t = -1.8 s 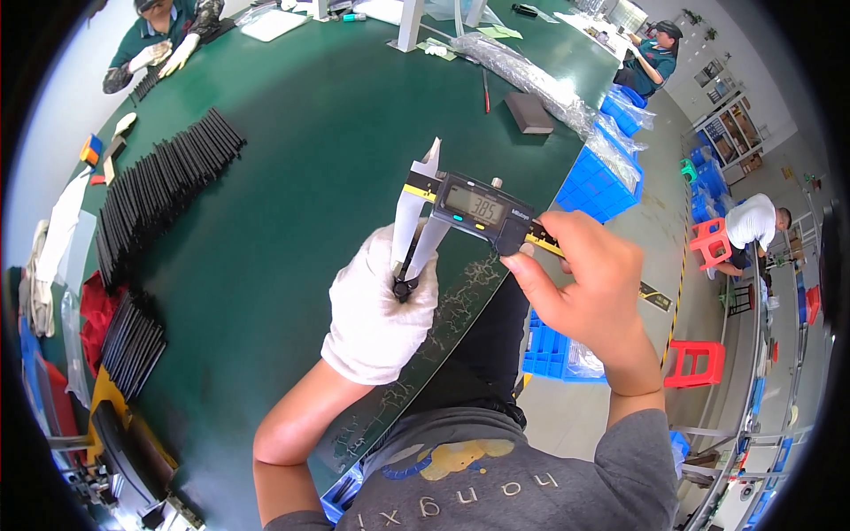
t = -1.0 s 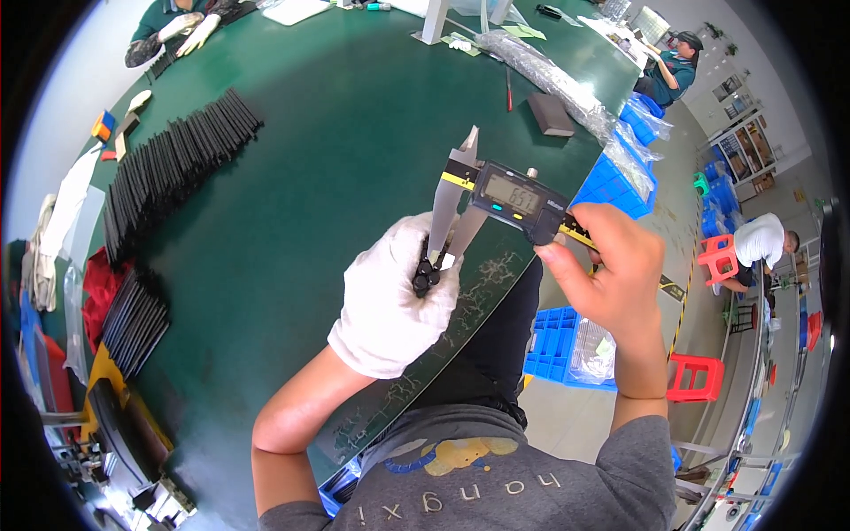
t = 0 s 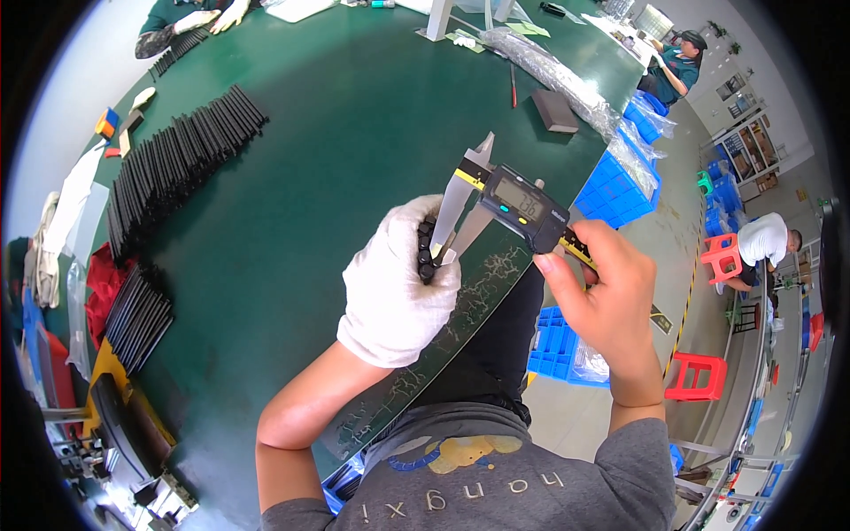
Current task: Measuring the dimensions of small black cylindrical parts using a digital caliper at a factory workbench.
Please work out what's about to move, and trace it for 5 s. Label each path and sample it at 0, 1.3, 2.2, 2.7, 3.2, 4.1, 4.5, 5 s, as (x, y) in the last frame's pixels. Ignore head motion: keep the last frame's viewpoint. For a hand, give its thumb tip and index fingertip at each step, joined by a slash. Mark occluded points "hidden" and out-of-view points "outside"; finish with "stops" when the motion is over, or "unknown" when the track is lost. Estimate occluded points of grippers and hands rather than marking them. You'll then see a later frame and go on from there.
digital caliper: (517, 202) (501, 195) (480, 199) (512, 192) (519, 226) (346, 163) (513, 177) (550, 231)
bundle of black rods: (428, 252) (456, 277) (451, 286) (381, 259) (376, 203) (396, 211) (409, 217) (412, 235)
left hand: (440, 249)/(437, 204) (478, 301)/(482, 281) (469, 310)/(477, 289) (414, 259)/(408, 252) (372, 150)/(376, 164) (373, 230)/(372, 203) (421, 198)/(414, 175) (441, 221)/(434, 213)
right hand: (538, 261)/(567, 238) (531, 239)/(554, 207) (516, 240)/(540, 206) (509, 247)/(520, 241) (488, 275)/(501, 235) (382, 213)/(395, 206) (504, 232)/(523, 203) (574, 271)/(596, 244)

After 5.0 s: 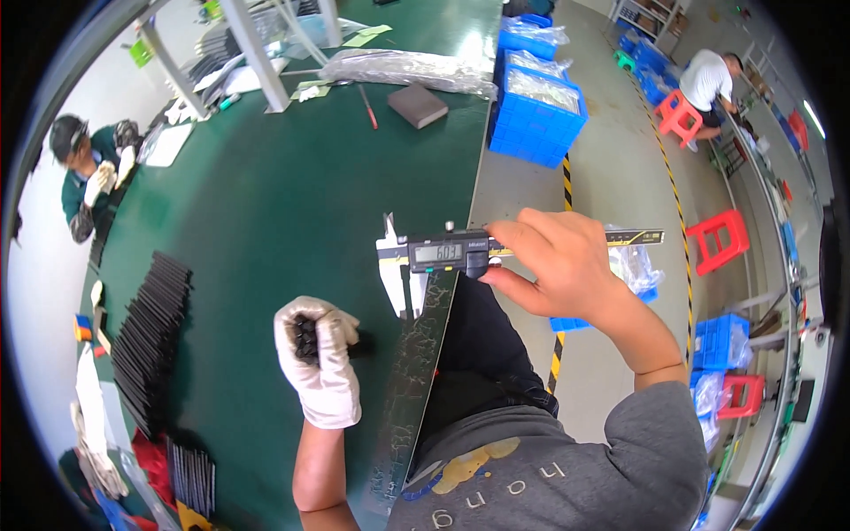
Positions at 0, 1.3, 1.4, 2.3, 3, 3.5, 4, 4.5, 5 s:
digital caliper: (441, 252) (420, 225) (418, 228) (410, 238) (418, 228) (413, 231) (400, 240) (407, 232) (399, 239)
bundle of black rods: (311, 340) (377, 344) (378, 346) (370, 357) (375, 353) (372, 353) (366, 356) (376, 344) (371, 348)
left hand: (328, 314)/(320, 309) (401, 320)/(395, 303) (403, 323)/(397, 306) (400, 329)/(396, 311) (398, 328)/(392, 299) (402, 339)/(404, 303) (392, 340)/(400, 306) (396, 318)/(396, 294) (397, 319)/(390, 289)
right hand: (490, 273)/(497, 236) (469, 249)/(452, 200) (465, 256)/(455, 205) (456, 263)/(484, 226) (463, 263)/(471, 226) (457, 259)/(466, 217) (449, 262)/(471, 218) (454, 262)/(473, 221) (453, 266)/(484, 228)

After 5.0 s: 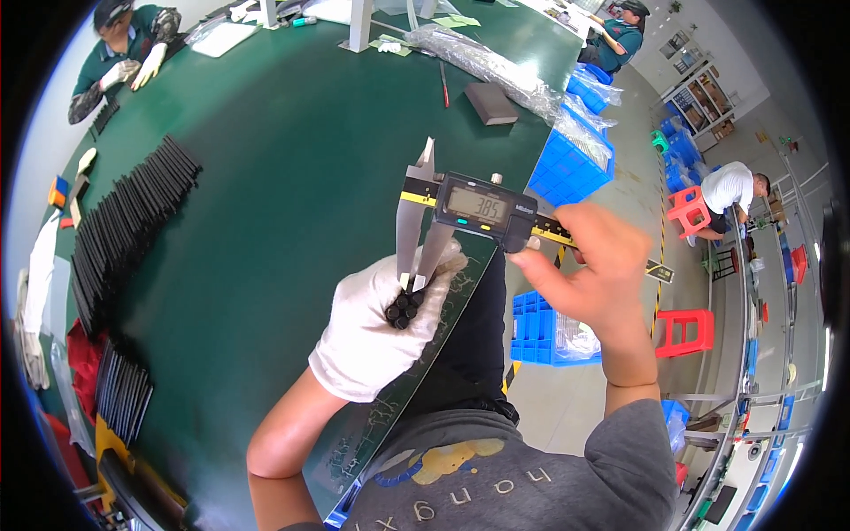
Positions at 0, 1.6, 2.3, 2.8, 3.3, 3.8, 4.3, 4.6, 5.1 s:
digital caliper: (475, 208) (492, 200) (478, 206) (467, 208) (475, 212) (464, 213) (475, 214) (470, 215) (489, 196)
bundle of black rods: (405, 305) (411, 295) (405, 290) (397, 290) (391, 286) (387, 290) (407, 292) (409, 294) (403, 279)
left hand: (440, 284)/(450, 251) (434, 278)/(443, 245) (426, 269)/(419, 235) (421, 261)/(418, 239) (411, 271)/(403, 227) (410, 274)/(401, 230) (444, 284)/(456, 265) (446, 284)/(458, 267) (435, 269)/(442, 251)
right hand: (516, 252)/(557, 229) (517, 256)/(549, 226) (507, 258)/(548, 237) (503, 257)/(540, 235) (504, 264)/(536, 242) (501, 264)/(536, 244) (508, 255)/(540, 227) (501, 259)/(544, 234) (517, 248)/(543, 226)

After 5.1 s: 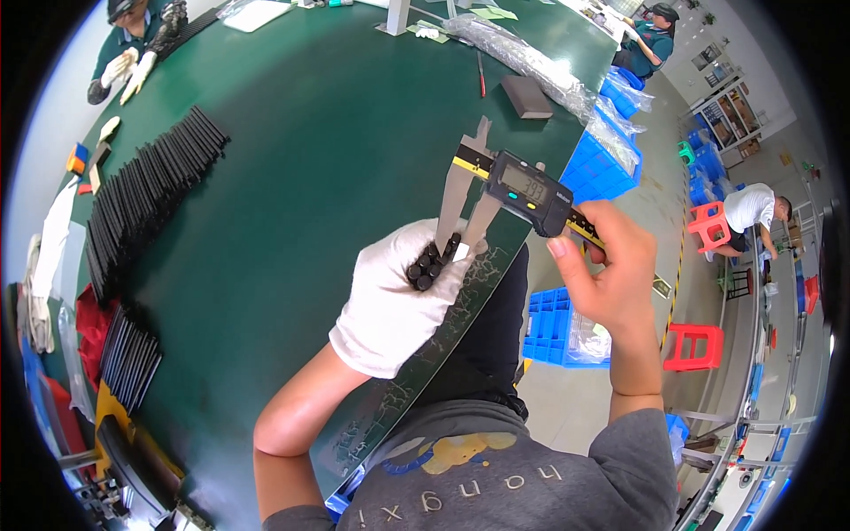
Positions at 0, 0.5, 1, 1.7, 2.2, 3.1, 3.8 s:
digital caliper: (523, 189) (508, 198) (506, 201) (499, 206) (490, 207) (485, 208) (509, 201)
bundle of black rods: (432, 264) (426, 272) (427, 274) (433, 282) (426, 284) (427, 286) (433, 267)
left hand: (465, 257)/(473, 240) (455, 262)/(466, 241) (462, 261)/(470, 238) (472, 267)/(481, 247) (468, 266)/(478, 246) (474, 269)/(479, 248) (453, 238)/(448, 220)
right hand: (547, 242)/(574, 223) (535, 251)/(574, 241) (533, 254)/(569, 235) (530, 255)/(573, 241) (525, 255)/(568, 237) (522, 256)/(570, 233) (536, 259)/(576, 240)

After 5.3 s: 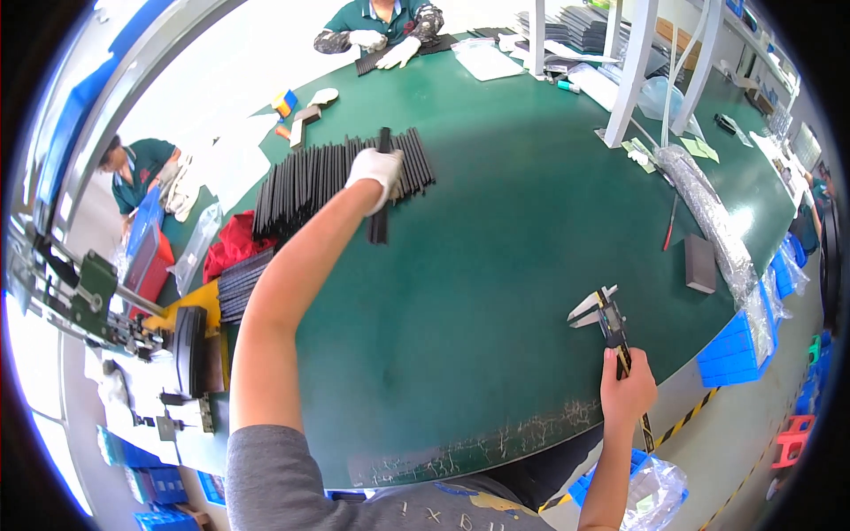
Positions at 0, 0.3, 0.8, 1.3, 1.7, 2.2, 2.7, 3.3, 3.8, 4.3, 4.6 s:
digital caliper: (611, 320) (608, 336) (610, 335) (608, 325) (608, 318) (592, 315) (627, 314) (622, 306) (623, 307) (619, 307) (616, 306)
bundle of black rods: (381, 186) (354, 164) hidden hidden hidden hidden hidden hidden hidden hidden hidden
left hand: (399, 153)/(395, 170) (363, 147)/(358, 148) (375, 143)/(355, 154) (407, 160)/(379, 146) (421, 161)/(410, 148) (421, 157)/(396, 153) (431, 274)/(431, 244) (275, 308)/(264, 283) (270, 320)/(270, 299) (266, 315)/(270, 297) (265, 312)/(271, 297)
right hand: (609, 351)/(623, 355) (607, 363)/(622, 365) (608, 362)/(624, 364) (608, 351)/(623, 355) (605, 345)/(623, 350) (592, 340)/(608, 348) (620, 340)/(635, 343) (621, 336)/(635, 338) stops

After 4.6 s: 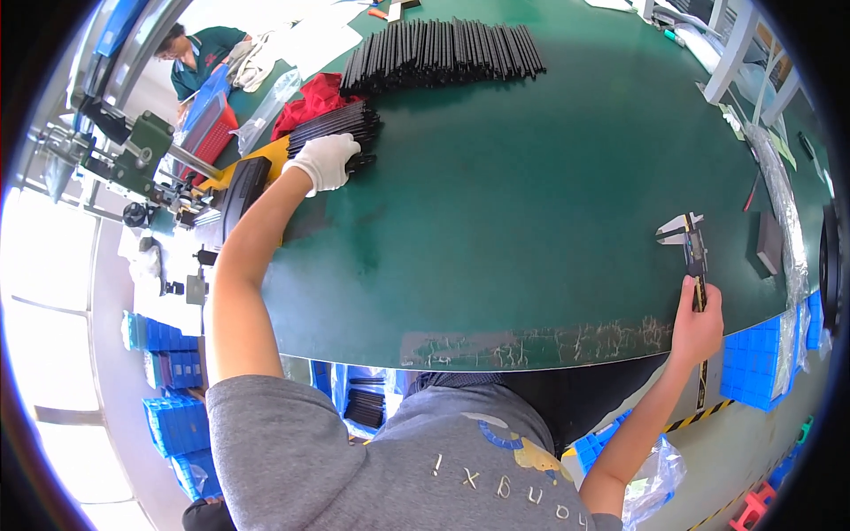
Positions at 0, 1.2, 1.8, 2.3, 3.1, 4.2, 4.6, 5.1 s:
digital caliper: (696, 250) (723, 259) (723, 236) (704, 249) (700, 245) (690, 243) (680, 245) (691, 244)
bundle of black rods: (337, 162) (625, 216) (603, 244) (593, 250) (584, 243) (585, 247) stops
left hand: (340, 171)/(349, 157) (647, 226)/(648, 210) (637, 254)/(652, 240) (631, 264)/(641, 242) (625, 251)/(630, 226) (619, 254)/(630, 229) (614, 260)/(627, 231) (617, 254)/(630, 234)
right hand: (690, 277)/(700, 288) (716, 289)/(721, 287) (716, 287)/(738, 264) (695, 298)/(719, 288) (689, 300)/(718, 283) (678, 297)/(708, 295) (671, 300)/(705, 304) (682, 301)/(713, 295)

